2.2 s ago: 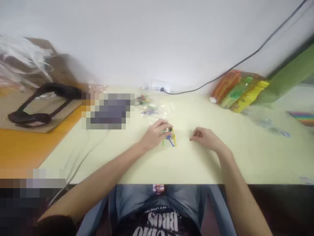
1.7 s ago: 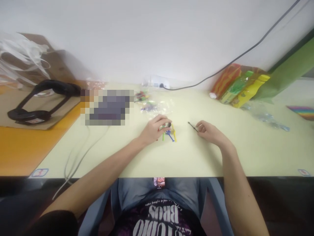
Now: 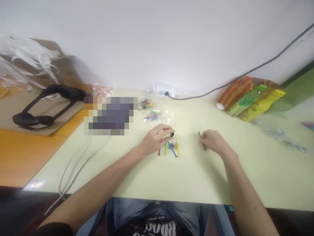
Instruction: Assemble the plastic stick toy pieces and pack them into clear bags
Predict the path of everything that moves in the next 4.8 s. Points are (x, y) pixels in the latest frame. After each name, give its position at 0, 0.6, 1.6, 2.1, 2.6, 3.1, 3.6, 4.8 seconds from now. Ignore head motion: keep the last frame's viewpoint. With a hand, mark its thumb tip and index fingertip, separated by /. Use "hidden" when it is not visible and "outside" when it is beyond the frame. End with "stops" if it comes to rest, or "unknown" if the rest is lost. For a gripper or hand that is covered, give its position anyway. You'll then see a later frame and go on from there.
black plastic stick: (202, 141) (182, 136) (181, 136) (180, 137) (179, 138) (179, 138) (180, 138) hidden
black round toy hub: (172, 134) (176, 136) (178, 137) (178, 137) (177, 138) (177, 137) (178, 139) hidden
left hand: (172, 138)/(176, 133) (177, 142)/(177, 136) (180, 143)/(178, 138) (179, 143)/(178, 139) (179, 144)/(179, 139) (179, 144)/(180, 140) (180, 143)/(181, 140) (157, 124)/(156, 117)
right hand: (203, 142)/(204, 145) (184, 138)/(182, 137) (183, 140)/(182, 140) (181, 140)/(182, 140) (180, 141)/(181, 142) (180, 141)/(181, 142) (181, 141)/(182, 142) (181, 135)/(182, 132)

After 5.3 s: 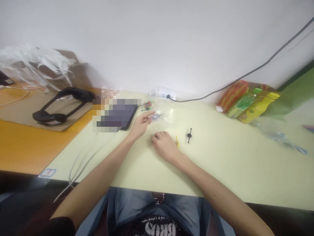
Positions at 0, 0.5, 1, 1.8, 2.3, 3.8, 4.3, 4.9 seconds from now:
clear plastic bag: (163, 117) (139, 131) (143, 139) (143, 144) (144, 144) (148, 148) (151, 150) (151, 150)
left hand: (154, 119)/(156, 113) (123, 139)/(123, 130) (124, 146)/(122, 138) (146, 156)/(147, 142) (141, 151)/(144, 143) (148, 157)/(148, 142) (151, 163)/(152, 144) (147, 158)/(152, 145)
right hand: (154, 143)/(154, 143) (153, 140)/(149, 139) (161, 134)/(157, 133) (157, 148)/(149, 144) (152, 151)/(143, 148) (154, 157)/(152, 154) (165, 147)/(163, 144) (173, 147)/(164, 144)

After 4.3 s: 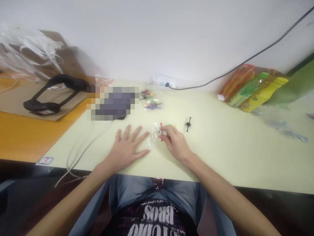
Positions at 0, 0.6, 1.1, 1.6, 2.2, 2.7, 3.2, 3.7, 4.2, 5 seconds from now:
white plastic stick toy: (159, 133) (162, 134) (158, 142) (159, 147) stops
left hand: (148, 151)/(149, 133) (144, 147)/(149, 134) (144, 148)/(148, 135) (143, 153)/(147, 136) (145, 150)/(149, 147) (149, 150)/(149, 145) (149, 145)/(148, 147) (149, 144)/(152, 146) (150, 143)/(155, 143) (150, 139)/(147, 143)
right hand: (161, 135)/(160, 132) (169, 135)/(160, 132) (165, 142)/(158, 143) (167, 146)/(161, 149) (172, 151)/(165, 152) (171, 150)/(164, 151) (171, 150)/(164, 151) (171, 151)/(165, 151) (171, 151)/(165, 151) (171, 150)/(168, 154)

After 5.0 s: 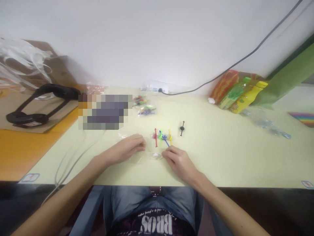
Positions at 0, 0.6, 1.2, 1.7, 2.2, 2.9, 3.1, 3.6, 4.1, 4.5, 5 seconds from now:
clear plastic bag: (139, 147) (139, 151) (136, 155) (131, 156) (133, 151) (132, 152) (130, 151) (128, 154) (132, 151) stops
white plastic stick toy: (156, 155) (145, 153) (135, 159) (129, 158) (120, 159) stops
red plastic stick toy: (156, 137) (156, 137) (156, 137) (156, 137) (154, 136) (145, 152) (133, 155) (126, 156) (118, 153) stops
green plastic stick toy: (161, 136) (161, 136) (161, 136) (161, 136) (161, 136) (161, 136) (161, 136) (161, 136) (161, 136) (157, 139) (147, 152)
left hand: (145, 147)/(142, 150) (147, 145)/(143, 150) (136, 170)/(141, 142) (138, 162)/(141, 140) (133, 165)/(133, 138) (133, 162)/(128, 134) (133, 162)/(129, 135) (133, 161)/(129, 134) stops
right hand: (166, 156)/(163, 160) (156, 151)/(155, 156) (147, 157)/(145, 152) (138, 159)/(128, 148) (154, 137)/(155, 137) (153, 153)/(150, 158) (143, 154)/(138, 158) (129, 160)/(128, 158) (162, 134)/(162, 133) (155, 140)/(155, 137) (157, 149)/(146, 145)

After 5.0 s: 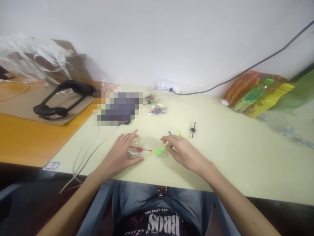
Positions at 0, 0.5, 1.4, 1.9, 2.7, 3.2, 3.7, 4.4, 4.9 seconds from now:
green plastic stick toy: (159, 151) (159, 143) (139, 151) stops
blue plastic stick toy: (170, 133) (170, 133) (170, 134) (170, 134) (149, 146) (149, 144) (137, 145) (132, 149) (132, 149)
right hand: (170, 148)/(158, 143) (170, 141)/(163, 141) (170, 136)/(169, 135) (171, 138)/(169, 133) (161, 148)/(160, 148) (158, 143)/(158, 147) (146, 146)/(145, 147) (188, 140)/(180, 133) (182, 131)/(180, 137)

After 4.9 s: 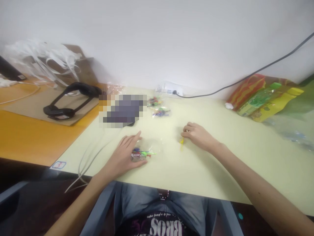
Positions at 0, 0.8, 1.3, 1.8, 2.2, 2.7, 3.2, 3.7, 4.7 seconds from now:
black plastic stick: (198, 133) (198, 133) (198, 133) (198, 133) (197, 133) (173, 147) (152, 151) (149, 150) (172, 138)
black round toy hub: (197, 133) (197, 133) (197, 133) (197, 133) (196, 133) (173, 145) (152, 149) (147, 149) hidden
clear plastic bag: (147, 150) (146, 151) (145, 150) (146, 150) (147, 151) (147, 151) (146, 151) (146, 150) (172, 145)
red plastic stick toy: (138, 155) (138, 155) (138, 155) (138, 155) hidden hidden hidden hidden (175, 150)
green plastic stick toy: (144, 153) (144, 153) (144, 153) (144, 153) (144, 153) (144, 153) (144, 153) (144, 153) (172, 134)
blue plastic stick toy: (137, 150) (137, 150) (137, 150) (137, 150) (137, 150) (137, 150) (137, 150) (137, 150) (169, 150)
yellow plastic stick toy: (183, 140) (154, 148) (150, 150) (142, 151) (142, 151) (142, 151) hidden hidden (169, 145)
left hand: (146, 160)/(142, 132) (146, 160)/(142, 132) (146, 160)/(142, 132) (146, 160)/(143, 132) (146, 160)/(143, 133) (146, 160)/(142, 132) (147, 161)/(142, 132) (147, 160)/(143, 132) (168, 133)/(171, 130)
right hand: (186, 134)/(184, 140) (166, 147)/(163, 151) (155, 147)/(153, 148) (207, 131)/(201, 127) (195, 140)/(198, 146) (185, 152)/(183, 154) (164, 151)/(163, 154) (165, 147)/(163, 147) (184, 124)/(181, 120)

